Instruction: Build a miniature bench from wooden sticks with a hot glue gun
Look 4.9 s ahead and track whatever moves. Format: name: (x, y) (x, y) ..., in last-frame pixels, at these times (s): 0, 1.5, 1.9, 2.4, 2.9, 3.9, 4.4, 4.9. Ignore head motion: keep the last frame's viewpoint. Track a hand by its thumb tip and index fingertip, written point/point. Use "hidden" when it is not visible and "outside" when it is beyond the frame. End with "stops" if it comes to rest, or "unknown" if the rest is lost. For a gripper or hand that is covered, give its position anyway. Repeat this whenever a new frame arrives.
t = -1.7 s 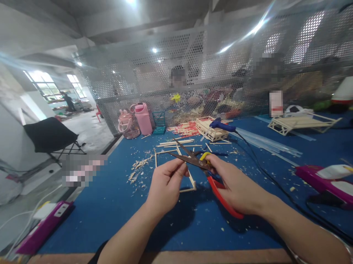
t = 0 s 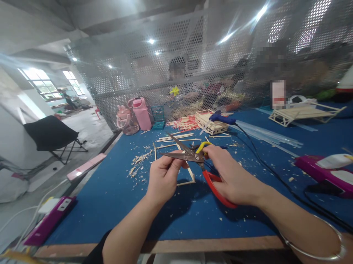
left hand: (184, 154)/(188, 157) (183, 155)/(190, 165) (184, 157)/(190, 166) (187, 158)/(193, 166) (188, 158)/(195, 167) (183, 157)/(191, 160) (182, 156)/(190, 161) (184, 157)/(189, 156)
right hand: (206, 176)/(197, 161) (204, 178)/(198, 164) (204, 180)/(197, 166) (203, 179)/(199, 171) (203, 180)/(201, 171) (202, 179)/(197, 172) (203, 177)/(201, 173) (203, 176)/(198, 167)

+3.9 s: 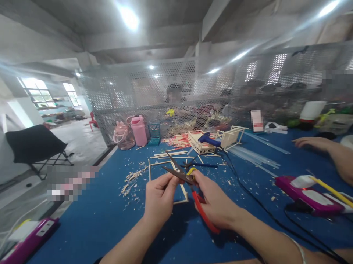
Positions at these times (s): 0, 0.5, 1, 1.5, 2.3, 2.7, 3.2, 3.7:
red and yellow scissors: (194, 188) (196, 188) (197, 185) (247, 203) (245, 190) stops
single wooden stick: hidden hidden hidden (174, 165) (187, 181) (169, 199) (171, 201) (173, 199)
left hand: (179, 176)/(186, 179) (178, 175)/(186, 180) (180, 176)/(185, 175) (173, 172)/(179, 163) (184, 182)/(188, 170) (151, 215)/(144, 187) (157, 206)/(152, 184) (159, 203)/(156, 188)
right hand: (196, 199)/(192, 191) (197, 197)/(195, 192) (197, 195)/(192, 186) (238, 202)/(256, 216) (192, 184)/(189, 188) (184, 196)/(184, 200) (185, 198)/(185, 202) (192, 199)/(187, 195)

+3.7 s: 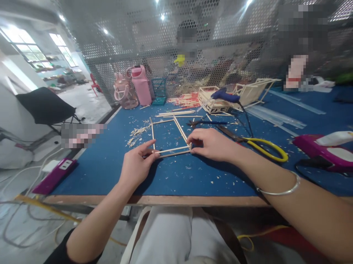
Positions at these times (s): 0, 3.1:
single wooden stick: (173, 150) (134, 167)
left hand: (159, 152)/(156, 140) (130, 166)/(134, 175)
right hand: (192, 150)/(187, 147) (223, 99)/(225, 95)

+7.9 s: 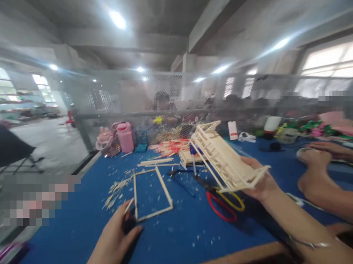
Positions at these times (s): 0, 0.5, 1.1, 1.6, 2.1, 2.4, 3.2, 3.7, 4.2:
single wooden stick: (129, 207) (134, 189) (115, 187) (147, 218) (177, 212) (167, 213) stops
rectangular wooden stick frame: (151, 192) (150, 183) (130, 179) stops
miniature wooden bench: (226, 161) (233, 223) (182, 212) (172, 210) stops
left hand: (140, 225)/(137, 202) (136, 203)/(131, 205) (118, 196)/(111, 199) (143, 216)/(144, 221) (168, 211)/(163, 216) (160, 224)/(160, 201) (149, 214)/(154, 213) (151, 215)/(155, 215) (143, 213)/(154, 213)
right hand: (239, 160)/(230, 165) (240, 214)/(235, 220) (186, 199)/(187, 200) (185, 199)/(179, 196) (181, 212)/(175, 205) (181, 213)/(178, 218) (189, 212)/(186, 213) (190, 212)/(188, 214) (190, 210)/(189, 217)

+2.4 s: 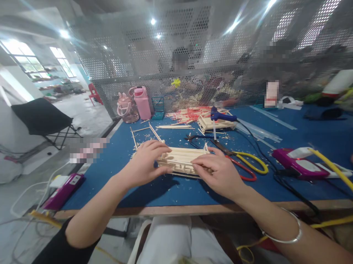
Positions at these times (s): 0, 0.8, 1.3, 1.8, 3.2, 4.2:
blue hot glue gun: (220, 115) (220, 115) (220, 115) (220, 115) (220, 115) (234, 95)
left hand: (174, 170)/(174, 155) (164, 162)/(169, 163) (166, 163)/(169, 165) (159, 161)/(169, 163) (176, 161)/(176, 169) (174, 164)/(179, 168)
right hand: (194, 163)/(191, 168) (202, 164)/(199, 165) (203, 164)/(201, 166) (203, 162)/(201, 167) (235, 136)/(231, 133) (229, 102)/(226, 107)

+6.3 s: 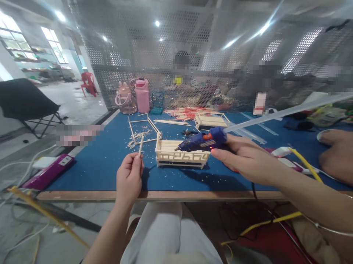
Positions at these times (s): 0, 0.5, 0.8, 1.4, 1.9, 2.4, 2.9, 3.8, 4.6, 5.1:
single wooden stick: (141, 146) (141, 146) (141, 147) (140, 148) (140, 147) (141, 145) (146, 152) (191, 151) (184, 149) (184, 150)
blue hot glue gun: (204, 140) (197, 140) (197, 141) (226, 146) (211, 144) (233, 148) (215, 108) (219, 117) stops
left hand: (141, 154)/(143, 160) (140, 155)/(142, 159) (141, 156)/(142, 159) (140, 155)/(142, 159) (141, 155)/(142, 158) (141, 155)/(142, 159) (142, 157)/(143, 158) (175, 150)/(179, 142) (164, 150)/(167, 150) (164, 149)/(166, 150)
right hand: (209, 149)/(206, 156) (201, 148)/(190, 144) (200, 149)/(192, 150) (232, 155)/(251, 177) (217, 151)/(221, 162) (240, 157)/(239, 165) (219, 111)/(217, 109) (206, 150)/(206, 156) (202, 149)/(202, 154) (205, 150)/(200, 153)

